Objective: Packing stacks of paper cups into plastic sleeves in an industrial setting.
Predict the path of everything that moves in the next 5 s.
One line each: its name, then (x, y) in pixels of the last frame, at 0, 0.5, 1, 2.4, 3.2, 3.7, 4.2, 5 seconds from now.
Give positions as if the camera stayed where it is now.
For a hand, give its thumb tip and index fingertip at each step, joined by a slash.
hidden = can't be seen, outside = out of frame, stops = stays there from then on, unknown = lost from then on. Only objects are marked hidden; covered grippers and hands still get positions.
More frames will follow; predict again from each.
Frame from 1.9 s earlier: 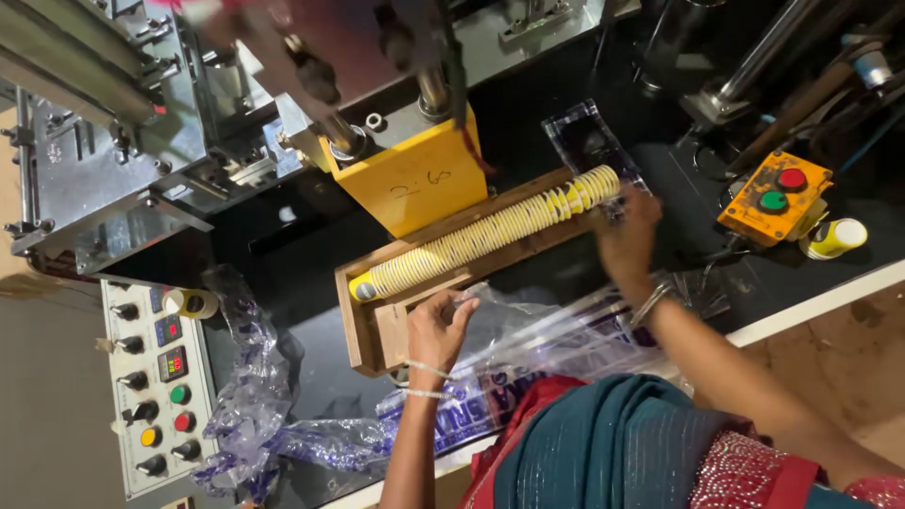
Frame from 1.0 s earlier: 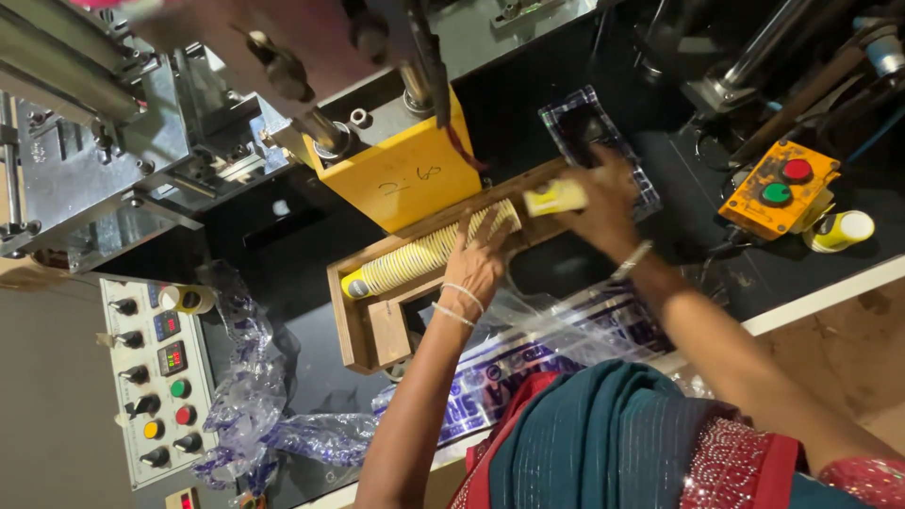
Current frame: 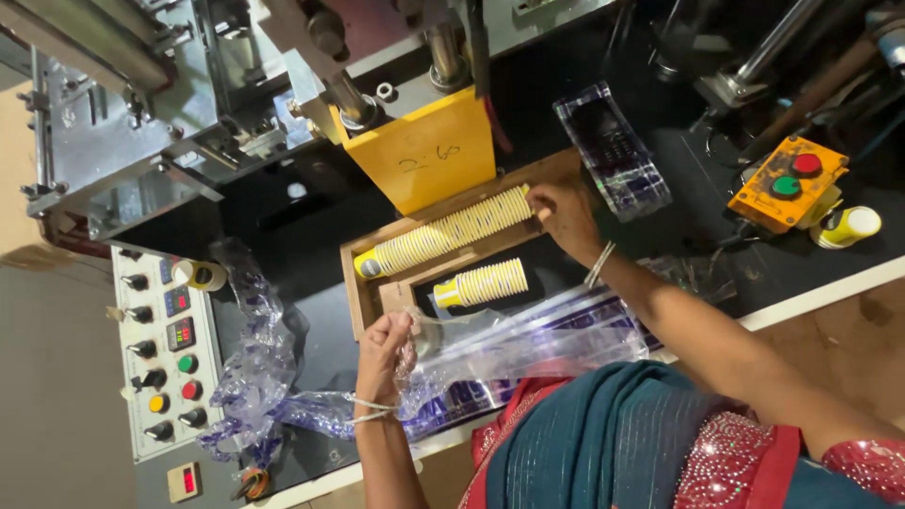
single yellow paper cup: (532, 202) (560, 250) hidden hidden hidden hidden hidden hidden
clear plastic sleeve: (488, 344) (495, 334) (505, 331) (496, 336) (498, 339) (499, 340) (498, 339) (499, 326)
left hand: (405, 316)/(410, 327) (418, 322)/(425, 328) (458, 306)/(453, 309) (401, 258)/(390, 256) (413, 252)/(409, 250) (430, 247)/(417, 246) (434, 251)/(425, 244) (448, 242)/(437, 239)
right hand: (535, 203)/(532, 196) (564, 240)/(561, 227) (510, 278)/(516, 247) (514, 330)/(512, 324) stops

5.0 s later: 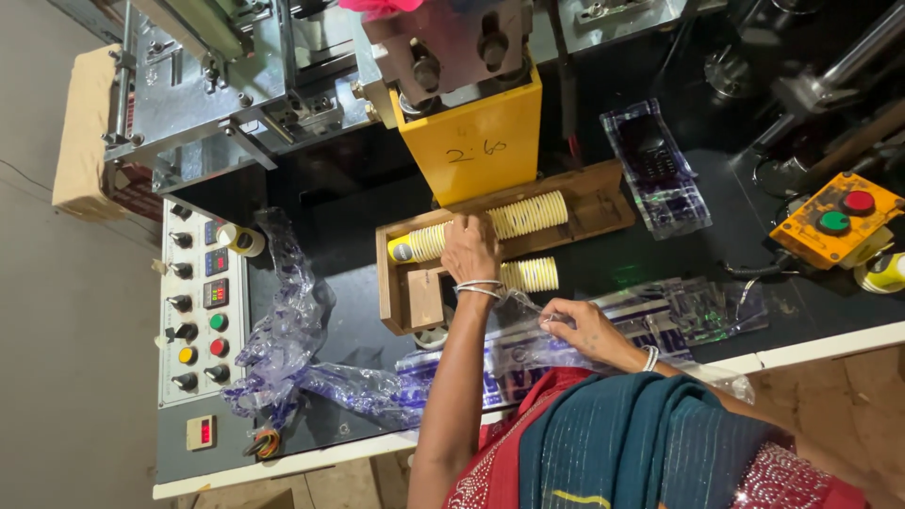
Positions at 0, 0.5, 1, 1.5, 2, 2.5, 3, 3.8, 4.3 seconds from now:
long stack of yellow paper cups: (478, 229) (478, 229) (478, 229) (478, 229) (478, 229) (478, 229) (475, 231) (512, 226) (552, 333)
clear plastic sleeve: (527, 320) (528, 317) (529, 321) (532, 321) (531, 320) (534, 322) (529, 325) (512, 296) (564, 263)
left hand: (490, 230)/(481, 224) (501, 237)/(489, 230) (512, 233)/(500, 228) (511, 221)/(512, 215) (526, 219)/(515, 230) (545, 210)/(534, 203) (542, 217)/(532, 204) (464, 255)/(454, 258) (468, 267)/(460, 269)
right hand: (545, 328)/(544, 323) (547, 326)/(545, 322) (548, 323)/(547, 321) (550, 321)/(549, 317) (553, 323)/(552, 317) (555, 324)/(552, 320) (563, 317)/(559, 311) (556, 235)/(554, 183) (525, 249)/(495, 262)

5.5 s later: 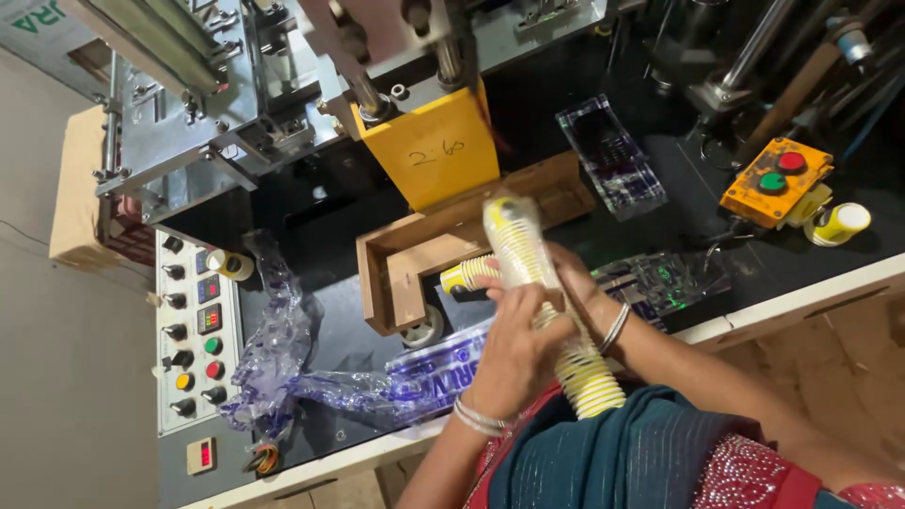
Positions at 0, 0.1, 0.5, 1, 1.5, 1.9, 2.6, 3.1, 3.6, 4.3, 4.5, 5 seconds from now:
long stack of yellow paper cups: (549, 304) (560, 299) (566, 315) (534, 278) (536, 270) (546, 265) (559, 285) (531, 223) (435, 228) stops
clear plastic sleeve: (520, 254) (534, 252) (540, 261) (517, 266) (421, 255) (360, 286) (362, 244) (281, 329) stops
blue-printed plastic sleeve: (348, 392) (348, 392) (348, 392) (348, 392) (348, 392) (348, 392) (348, 392) (348, 392) (358, 407) (385, 332) (387, 359) (392, 391)
left hand: (557, 341)/(571, 326) (547, 343)/(558, 330) (561, 359)/(570, 342) (607, 332)/(604, 335) (345, 267)/(352, 282) (266, 335)/(249, 332) (328, 276)/(321, 276) (431, 339)/(424, 331) (345, 400)/(334, 385) (346, 346)/(331, 336) (346, 345)/(352, 335) (328, 372)/(330, 345)
right hand: (540, 241)/(485, 264) (553, 231)/(510, 237) (557, 266)/(536, 286) (576, 294)/(551, 277) (545, 246)/(521, 251) (530, 237)/(508, 241) (526, 240)/(508, 252) (488, 231)/(450, 203) (386, 431)/(350, 383) (472, 307)/(471, 316) (500, 389)/(494, 381) (402, 372)/(384, 340)

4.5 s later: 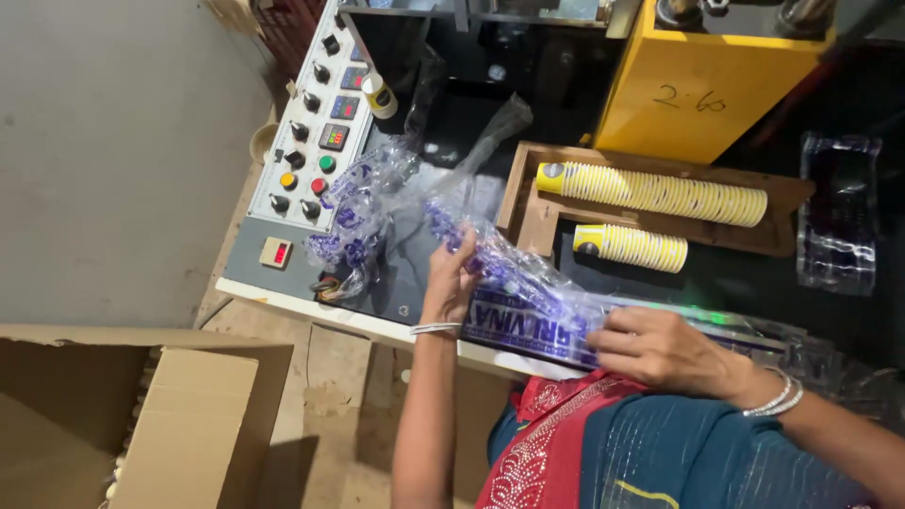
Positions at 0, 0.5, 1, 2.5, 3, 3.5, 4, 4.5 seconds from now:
blue-printed plastic sleeve: (516, 271) (521, 303) (499, 206) (492, 182) stops
clear plastic sleeve: hidden hidden hidden (558, 210) (656, 211) (718, 256) (762, 275) (762, 295)
left hand: (466, 234)/(471, 229) (466, 247)/(475, 225) (383, 289)/(379, 289) (376, 245)/(372, 227) (522, 242)/(523, 212) (541, 272)/(545, 267) (551, 237)/(550, 242) (570, 225)/(558, 222)
right hand: (606, 368)/(608, 359) (531, 293)/(528, 254) (460, 206)/(451, 207) (553, 166)/(556, 181) (738, 194)/(721, 208) (896, 257)/outside outside outside

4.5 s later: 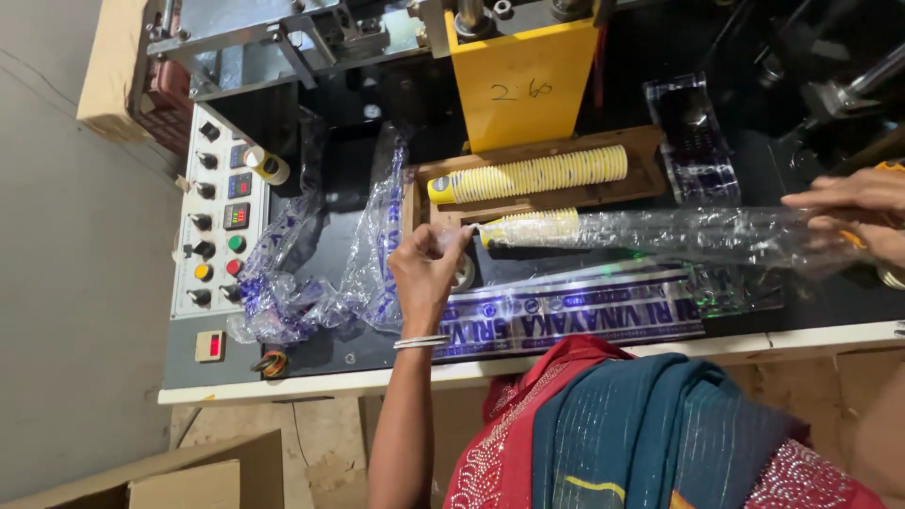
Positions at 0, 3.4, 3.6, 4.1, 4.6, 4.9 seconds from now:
clear plastic sleeve: (658, 233) (574, 214) (552, 236) (537, 227) (559, 226) (544, 230)
left hand: (465, 235)/(455, 235) (456, 196)/(464, 196) (477, 201)/(492, 206) (492, 215)/(489, 226) (516, 232)/(497, 198) (469, 211)/(442, 164)
right hand: (814, 229)/(789, 208) (798, 166)/(799, 149) (587, 254)/(565, 200) (562, 220)/(564, 255) (568, 220)/(571, 250) (577, 242)/(583, 234)

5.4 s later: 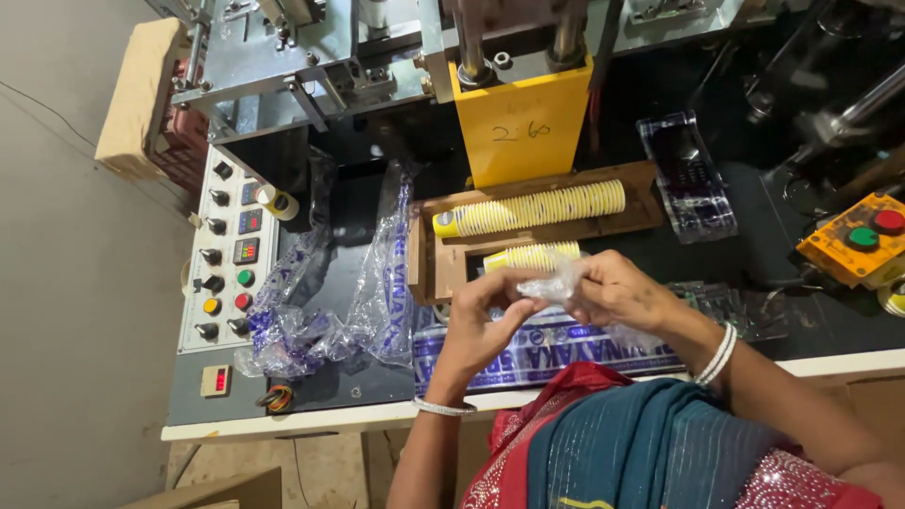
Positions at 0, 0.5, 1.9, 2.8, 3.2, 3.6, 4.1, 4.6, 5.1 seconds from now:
clear plastic sleeve: (563, 286) (559, 292) (587, 267) (566, 277) (582, 262) (572, 275) (572, 266) (425, 308) (459, 300)
left hand: (535, 302)/(518, 260) (487, 269)/(481, 279) (474, 273)/(482, 296) (430, 246)/(431, 254) (423, 242)/(433, 252) (416, 239)/(423, 251) (437, 257)/(439, 265) (286, 284)/(297, 301) (271, 302)/(282, 314)
right hand: (564, 282)/(566, 305) (570, 298)/(593, 301) (609, 260)/(627, 265) (658, 292)/(686, 284) (686, 248)/(686, 259) (676, 243)/(681, 267) (656, 241)/(657, 249) (658, 272)/(652, 262) (622, 277)/(624, 283)

